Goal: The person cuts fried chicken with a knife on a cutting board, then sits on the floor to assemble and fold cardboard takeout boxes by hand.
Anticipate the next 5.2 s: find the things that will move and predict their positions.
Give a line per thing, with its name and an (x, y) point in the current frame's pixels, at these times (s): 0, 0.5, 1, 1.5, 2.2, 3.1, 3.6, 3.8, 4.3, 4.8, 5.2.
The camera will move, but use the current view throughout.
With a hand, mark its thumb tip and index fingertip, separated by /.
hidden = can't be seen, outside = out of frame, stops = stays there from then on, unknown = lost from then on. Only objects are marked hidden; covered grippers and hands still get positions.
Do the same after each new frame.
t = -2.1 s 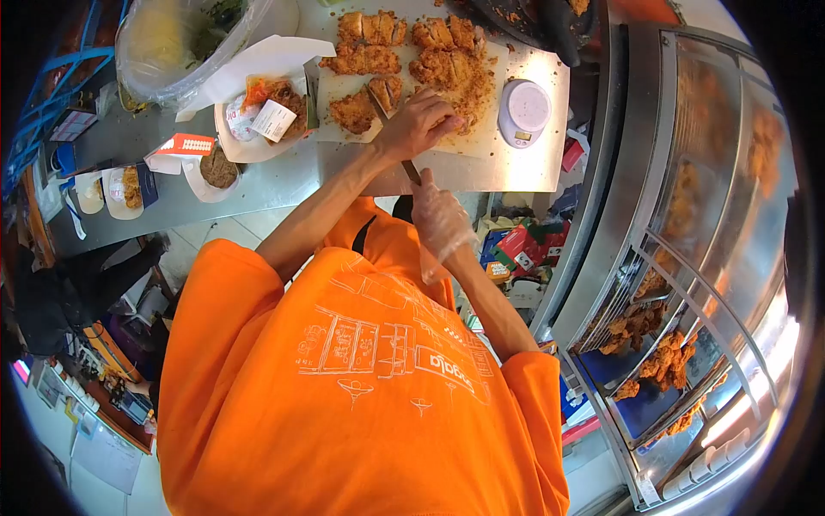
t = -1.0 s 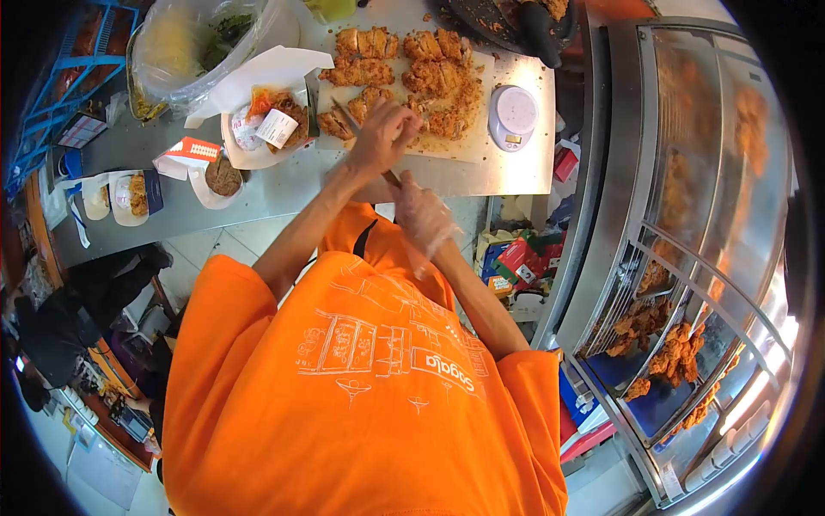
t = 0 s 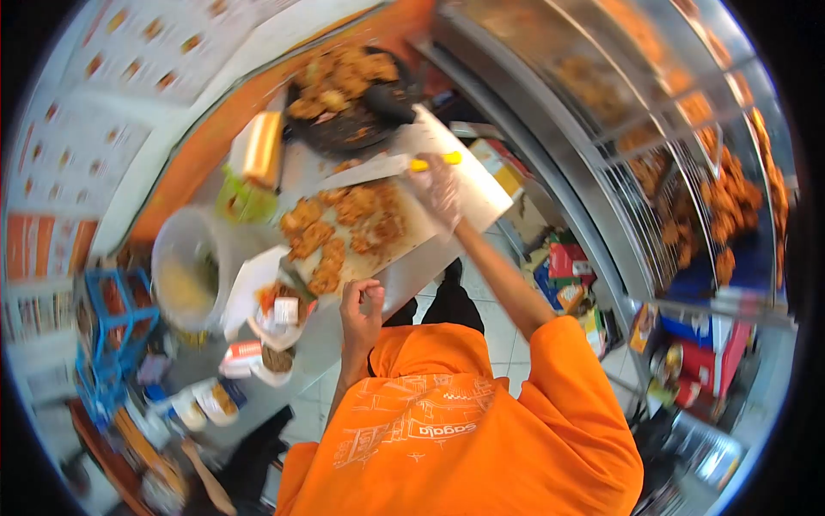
red and green flat box sheets: (567, 261) (567, 261) (567, 261) (588, 276) (588, 267) (586, 282) stops
blue and orange takeout box: hidden (556, 287) (556, 287) (556, 287) (556, 287) (557, 281) (576, 283) (579, 289) (581, 299) (590, 296) (581, 298)
left hand: (380, 289)/(375, 286) (506, 332)/(512, 328) (564, 370)/(564, 372) (574, 301)/(574, 294) (578, 268)/(583, 264) (545, 289)/(554, 281) (580, 286)/(582, 275) (573, 284)/(578, 270) (572, 298)/(577, 288) (582, 290)/(585, 283) (584, 289)/(585, 270)
right hand: (406, 174)/(417, 158) (535, 296)/(524, 295) (556, 344)/(550, 333) (548, 324)/(544, 324) (538, 328)/(541, 321) (537, 330)/(542, 323) (550, 318)/(556, 315) (588, 324)/(593, 319) (585, 329)/(586, 320) (592, 320)/(594, 313) (577, 307)/(574, 307)

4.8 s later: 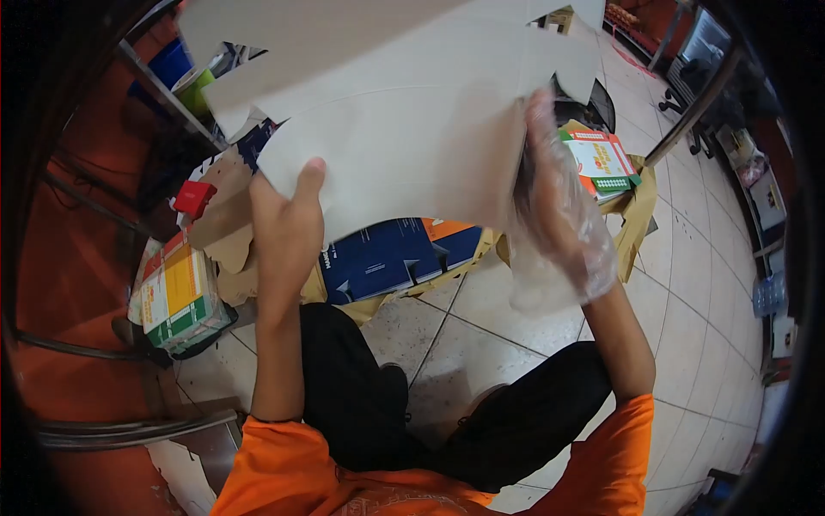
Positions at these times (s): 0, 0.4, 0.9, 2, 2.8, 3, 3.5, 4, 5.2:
blue and orange takeout box: (406, 123) (408, 165) (367, 195) (363, 164) (415, 212) (425, 225) (411, 246) (395, 203) (366, 216)
left hand: (329, 159)/(317, 141) (334, 147)/(255, 140) (345, 157)/(354, 141) (320, 162)/(350, 157) (360, 218)/(386, 185) (376, 226)/(382, 186) (323, 178)/(357, 187) (333, 180)/(317, 131) (328, 179)/(351, 155)
right hand: (518, 122)/(495, 116) (419, 199)/(436, 213) (459, 191)/(408, 179) (415, 245)/(393, 212) (462, 166)/(473, 130) (446, 191)/(461, 173) (436, 307)/(443, 189) (490, 166)/(515, 123) (431, 311)/(413, 244)

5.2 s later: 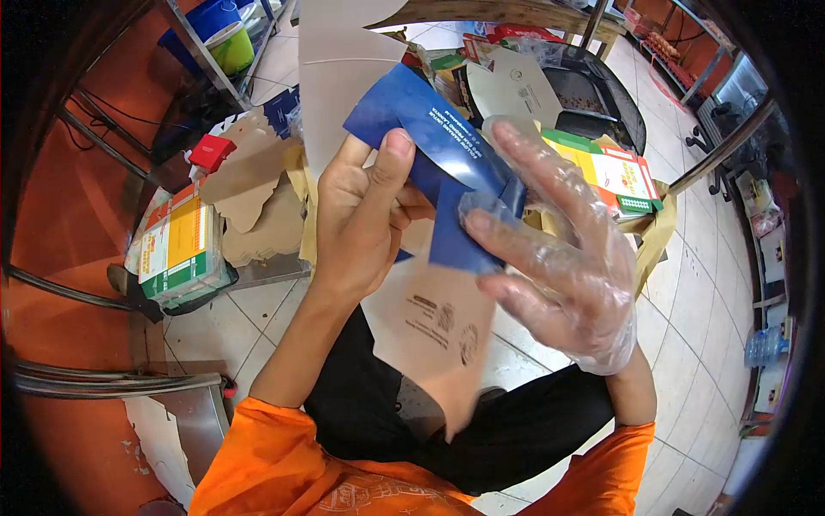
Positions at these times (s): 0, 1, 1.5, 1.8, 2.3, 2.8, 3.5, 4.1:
blue and orange takeout box: (425, 174) (483, 216) (479, 242) (498, 246) (611, 156) stops
blue and orange takeout box: (420, 227) (420, 227) (420, 227) (420, 227) (420, 227) (444, 236) (434, 149) (490, 160)
left hand: (392, 127)/(412, 113) (476, 279)/(474, 161) (475, 289)/(496, 176) (481, 306)/(519, 215) (407, 263)/(409, 226) (403, 260)/(408, 240) (285, 105)/(280, 93) (411, 173)/(403, 139)
right hand: (482, 286)/(478, 210) (546, 157)/(548, 164) (481, 241)/(485, 199) (518, 247)/(532, 220) (584, 171)/(603, 168) (595, 156)/(609, 154) (593, 122)/(564, 113) (516, 170)/(546, 130)

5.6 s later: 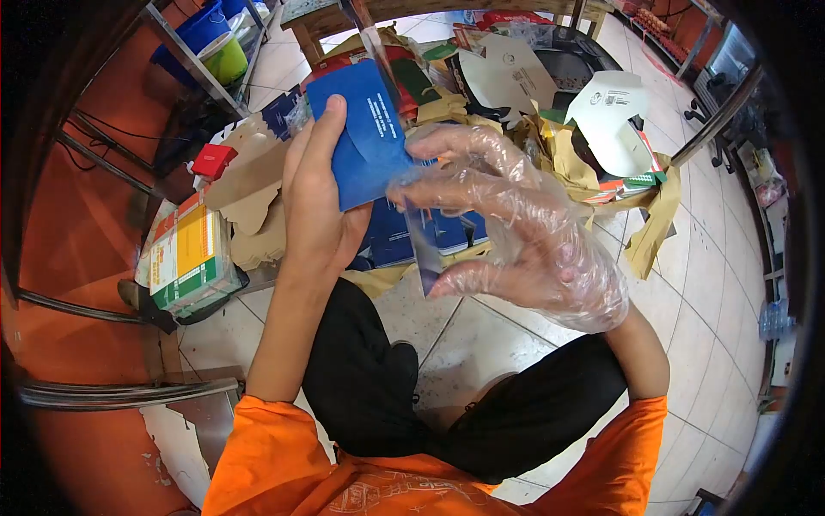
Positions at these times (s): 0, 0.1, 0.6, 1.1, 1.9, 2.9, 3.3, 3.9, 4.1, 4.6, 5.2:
blue and orange takeout box: (380, 148) (379, 147) (388, 130) (420, 111) (430, 188) (401, 152) (384, 140) (386, 132) (409, 139) (455, 195) (467, 225)
left hand: (340, 107)/(362, 105) (341, 100)/(367, 97) (339, 100)/(383, 110) (434, 155)/(463, 124) (399, 176)/(413, 130) (332, 101)/(353, 89) (331, 105)/(363, 85) (388, 139)/(415, 120) (428, 177)/(448, 151) (462, 247)/(458, 126) (462, 289)/(478, 144)
right hand: (442, 313)/(407, 196) (440, 291)/(406, 184) (467, 221)/(454, 160) (445, 178)/(482, 146) (456, 173)/(463, 152) (470, 185)/(478, 110) (404, 233)/(411, 162) (448, 204)/(445, 157) (459, 216)/(470, 128) (515, 129)/(516, 128) (459, 232)/(475, 139)

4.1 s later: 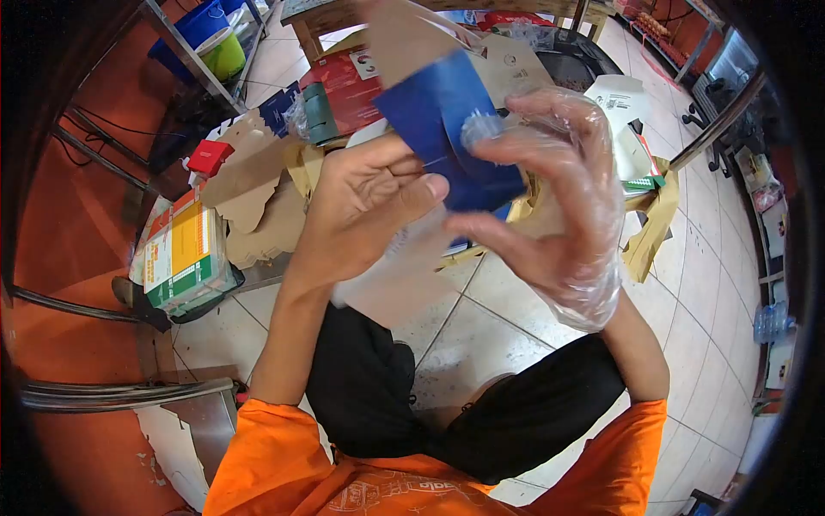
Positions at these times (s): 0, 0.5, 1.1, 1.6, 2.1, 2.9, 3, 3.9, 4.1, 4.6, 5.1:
blue and orange takeout box: (438, 142) (472, 200) (469, 231) (573, 148) (490, 221) (502, 246) (510, 233) (610, 124) (602, 119) (633, 147) (633, 147)
blue and orange takeout box: (401, 181) (401, 181) (401, 181) (401, 181) (401, 181) (401, 181) (401, 181) (401, 181) (401, 181) (438, 191) (449, 196)
left hand: (439, 179)/(459, 153) (468, 250)/(468, 127) (467, 292)/(488, 146) (480, 248)/(469, 117) (463, 187)/(464, 147) (481, 282)/(508, 195) (484, 281)/(509, 190) (431, 186)/(432, 150) (408, 220)/(409, 193) (415, 254)/(410, 203) (412, 251)/(413, 221)
right hand: (469, 220)/(485, 131) (526, 133)/(525, 131) (466, 235)/(483, 141) (584, 175)/(592, 152) (546, 159)/(523, 128) (504, 227)/(497, 201) (501, 252)/(495, 215) (585, 123)/(606, 120) (588, 114)/(607, 100) (482, 292)/(486, 251) (494, 298)/(497, 256)

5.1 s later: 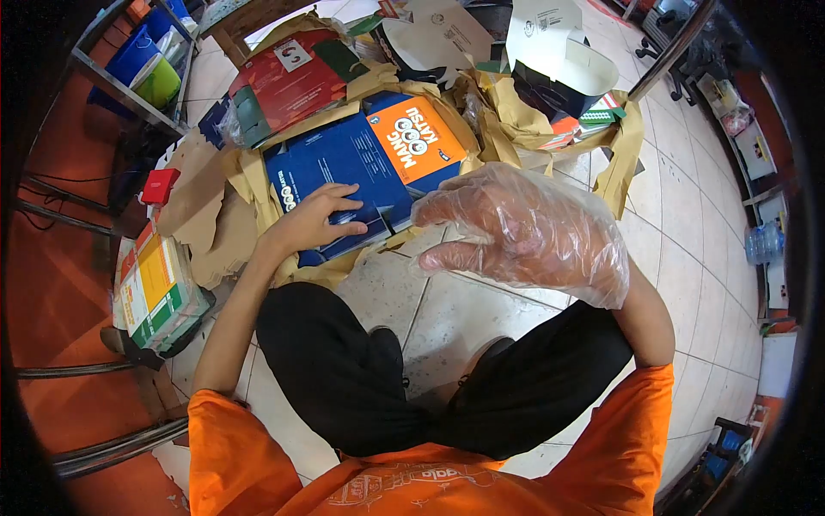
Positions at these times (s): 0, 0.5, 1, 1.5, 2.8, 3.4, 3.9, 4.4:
blue and orange takeout box: (361, 168) (352, 177) (362, 180) (363, 181) (306, 106) (364, 124) (405, 110) (232, 160)
left hand: (361, 234)/(358, 202) (352, 216)/(366, 198) (365, 236)/(380, 212) (413, 223)/(420, 197) (148, 92)/(164, 75) (125, 143)/(183, 93) (401, 202)/(401, 179) (208, 94)/(213, 115)
right hand: (434, 270)/(432, 221) (445, 263)/(437, 219) (459, 252)/(439, 223) (498, 263)/(481, 225) (469, 150)/(499, 121) (492, 62)/(484, 80) (539, 44)/(519, 76) (392, 363)/(326, 168)

